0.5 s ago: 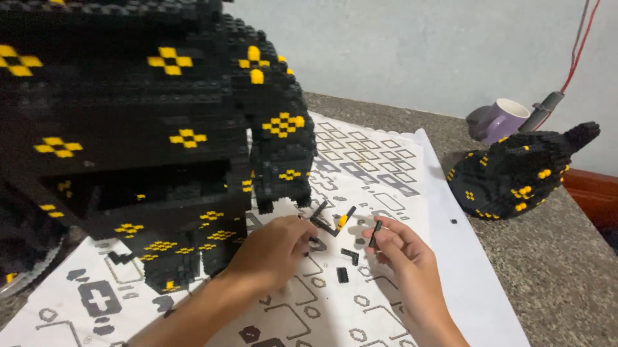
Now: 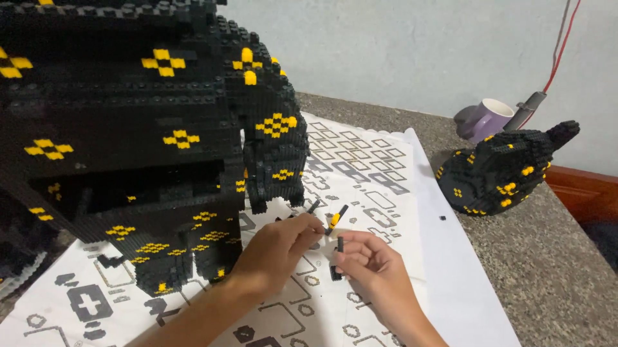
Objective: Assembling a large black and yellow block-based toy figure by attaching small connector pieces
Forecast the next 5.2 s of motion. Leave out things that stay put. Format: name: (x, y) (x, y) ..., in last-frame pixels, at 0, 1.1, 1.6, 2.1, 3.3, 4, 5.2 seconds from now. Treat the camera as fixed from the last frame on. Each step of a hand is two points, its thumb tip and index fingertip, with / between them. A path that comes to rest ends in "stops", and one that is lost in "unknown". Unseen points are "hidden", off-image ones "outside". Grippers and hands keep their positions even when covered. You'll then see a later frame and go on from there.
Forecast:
thin black block strip: (340, 251) (334, 259) (334, 261) (333, 262) (332, 263) (330, 268) (315, 281)
left hand: (318, 234)/(319, 238) (330, 247)/(335, 236) (329, 248)/(334, 241) (329, 249)/(333, 242) (328, 252)/(329, 250) (323, 254)/(324, 254) (307, 248)/(299, 263)
right hand: (337, 256)/(334, 237) (336, 259)/(337, 254) (336, 259)/(336, 254) (335, 260)/(336, 255) (333, 263)/(334, 258) (332, 264)/(332, 262) (315, 297)/(313, 245)

